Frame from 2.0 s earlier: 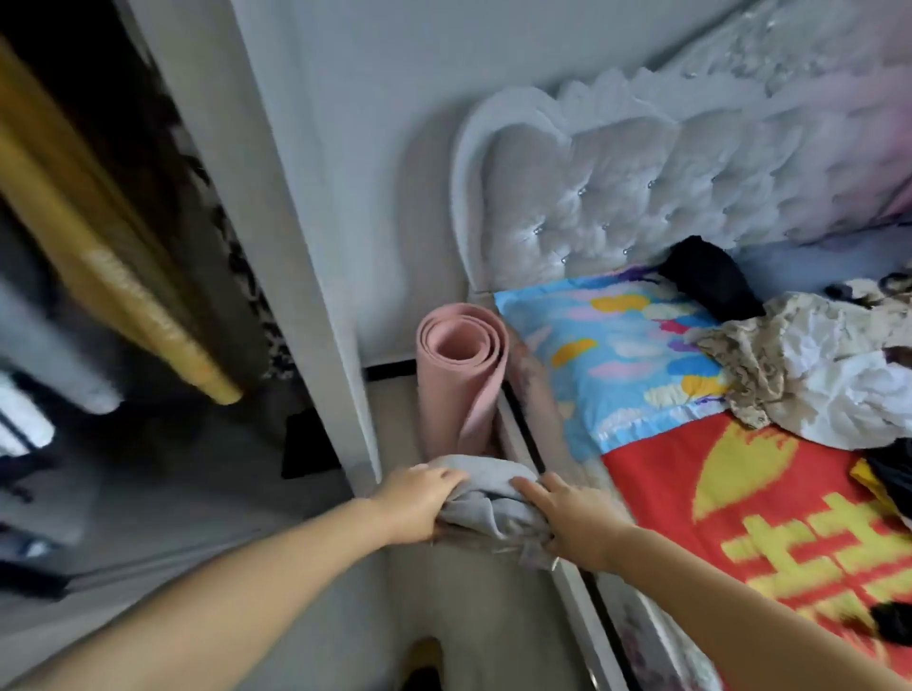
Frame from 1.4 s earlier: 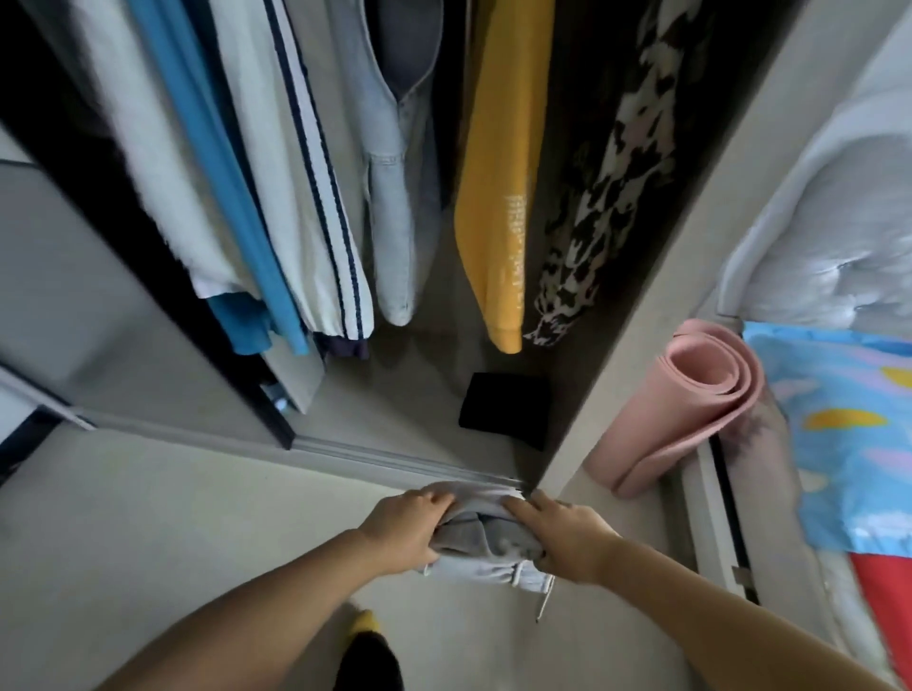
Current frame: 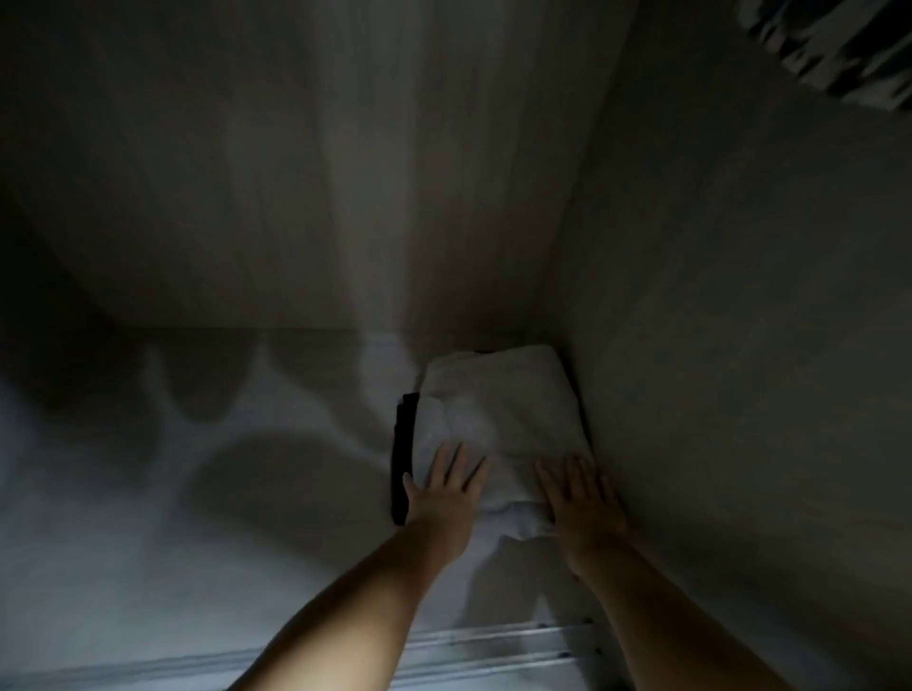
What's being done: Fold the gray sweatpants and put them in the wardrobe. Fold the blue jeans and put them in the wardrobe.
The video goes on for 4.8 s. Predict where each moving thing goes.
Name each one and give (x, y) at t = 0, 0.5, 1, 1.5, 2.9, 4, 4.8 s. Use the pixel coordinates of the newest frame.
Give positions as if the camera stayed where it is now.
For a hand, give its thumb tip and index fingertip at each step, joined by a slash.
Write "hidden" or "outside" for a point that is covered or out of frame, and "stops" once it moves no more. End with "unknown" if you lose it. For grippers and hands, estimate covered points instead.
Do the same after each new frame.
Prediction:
gray sweatpants: (499, 435) (517, 427) (517, 427) hidden hidden hidden hidden
left hand: (463, 509)/(486, 450) (423, 645)/(463, 521) unknown
right hand: (551, 527)/(541, 476) (605, 637)/(553, 510) unknown

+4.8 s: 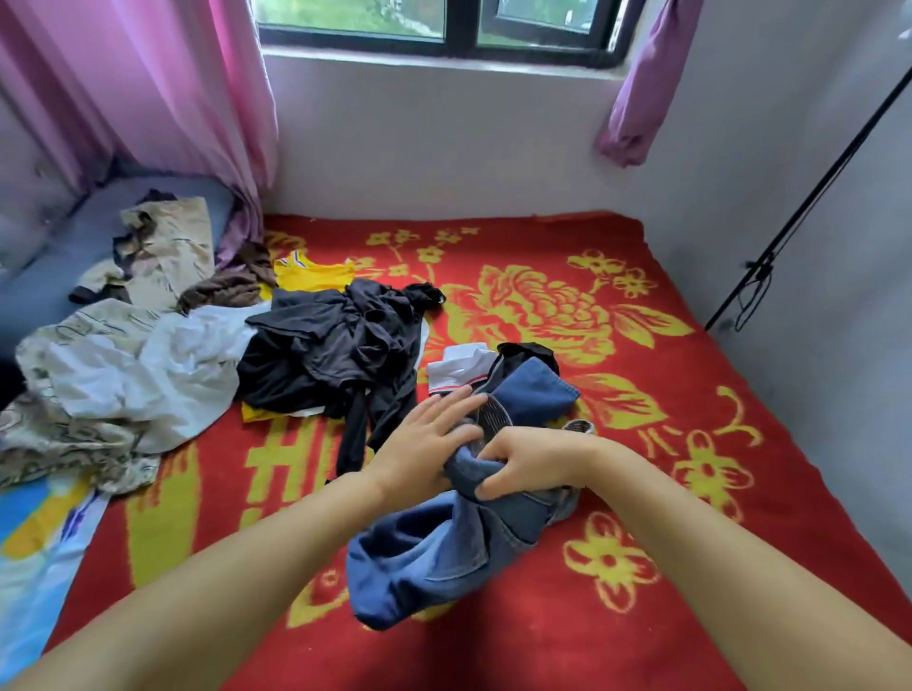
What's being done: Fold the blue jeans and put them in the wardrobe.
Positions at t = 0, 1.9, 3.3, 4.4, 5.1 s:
blue jeans: (459, 520) outside (402, 575) (561, 539) (495, 519)
left hand: (459, 471)/(480, 430) (279, 285)/(231, 322) (426, 461)/(410, 451) (474, 571)/(474, 570) (273, 550)/(289, 537)
right hand: (478, 491)/(501, 481) outside (495, 558)/(487, 548) (548, 539)/(547, 546) (515, 440)/(512, 442)

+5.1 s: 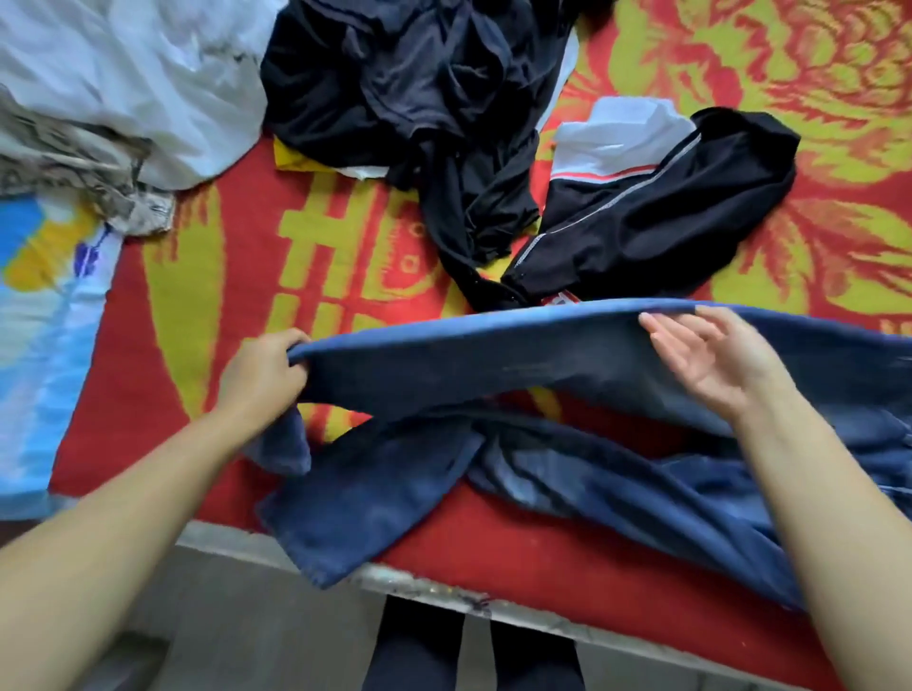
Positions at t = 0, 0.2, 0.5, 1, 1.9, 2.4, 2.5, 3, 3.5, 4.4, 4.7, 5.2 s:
blue jeans: (598, 406) (590, 385) (553, 363) (511, 357) (572, 395) (566, 391) (573, 389) (569, 455) (525, 432) (524, 426) (521, 386) (510, 425)
left hand: (290, 373)/(312, 361) (260, 253)/(267, 226) (309, 324)/(280, 261) (215, 213)/(205, 218) (334, 483)/(323, 479) (193, 394)/(188, 397) (197, 366)/(212, 375) (162, 528)/(194, 469) (257, 370)/(262, 372) (252, 451)/(270, 424) (302, 269)/(314, 248) (298, 285)/(296, 275)
right hand: (685, 311)/(679, 314) (624, 280)/(634, 258) (550, 384)/(552, 353) (517, 311)/(521, 285) (524, 445)/(525, 434) (521, 468)/(521, 474) (529, 482)/(526, 479) (493, 517)/(488, 495) (573, 419)/(573, 417) (464, 469)/(465, 470) (530, 285)/(525, 263) (547, 317)/(553, 304)

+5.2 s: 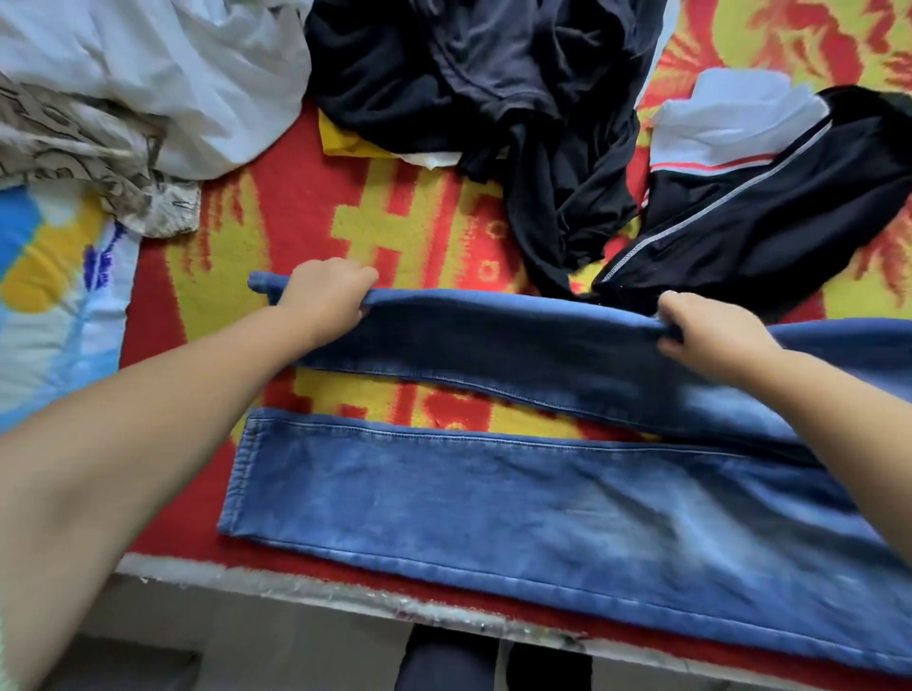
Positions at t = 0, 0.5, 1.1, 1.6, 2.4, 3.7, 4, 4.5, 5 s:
blue jeans: (613, 456) (653, 507) (673, 550) (718, 520) (705, 539) (803, 535) (793, 544) (854, 625) (671, 550)
left hand: (362, 298)/(358, 286) (287, 550)/(293, 539) (741, 577)/(725, 526) (847, 478)/(830, 452) (788, 650)/(801, 608) outside outside outside (780, 543)/(745, 487)
right hand: (659, 335)/(667, 321) (620, 587)/(609, 562) outside/(883, 581) outside outside outside outside outside outside

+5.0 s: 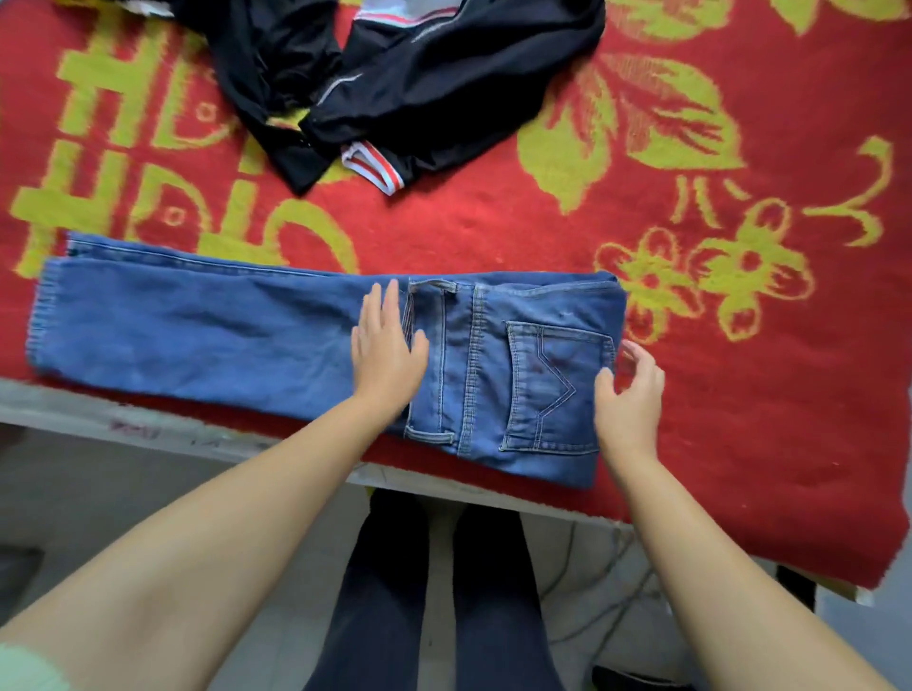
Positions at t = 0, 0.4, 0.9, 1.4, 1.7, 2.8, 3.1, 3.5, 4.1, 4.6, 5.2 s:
blue jeans: (349, 356) (369, 356) (237, 325) (199, 330) (143, 316) (41, 294) (28, 297) (3, 298) (36, 307) outside outside
left hand: (416, 331)/(387, 281) (474, 342)/(463, 331) (262, 315)/(309, 348) (211, 306)/(215, 280) (173, 312)/(162, 282) (94, 280)/(67, 241) (7, 299)/outside (101, 362)/(69, 322) (202, 360)/(127, 314) outside outside
right hand: (603, 370)/(620, 345) (565, 359)/(565, 335) (274, 359)/(299, 274) (346, 328)/(389, 343) (249, 302)/(264, 294) (110, 288)/(110, 239) (129, 288)/(190, 243) (122, 324)/(150, 334) (194, 283)/(111, 284) outside outside

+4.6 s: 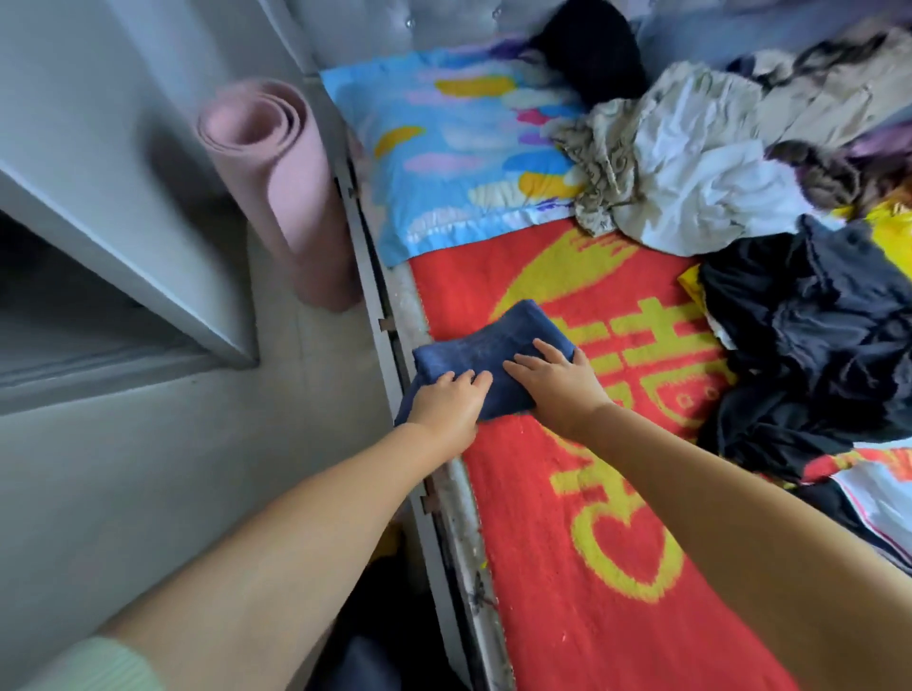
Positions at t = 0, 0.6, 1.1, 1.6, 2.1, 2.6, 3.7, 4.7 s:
blue jeans: (487, 363) (40, 460) outside outside (29, 186) (141, 239) outside hidden
left hand: (468, 416)/(476, 378) (39, 498)/(49, 451) outside outside (21, 219)/(20, 184) (150, 291)/(149, 258) outside (254, 527)/(318, 482)
right hand: (526, 392)/(504, 355) (112, 446)/(88, 421) outside outside (60, 208)/(33, 178) (169, 280)/(155, 254) outside (322, 611)/(365, 569)

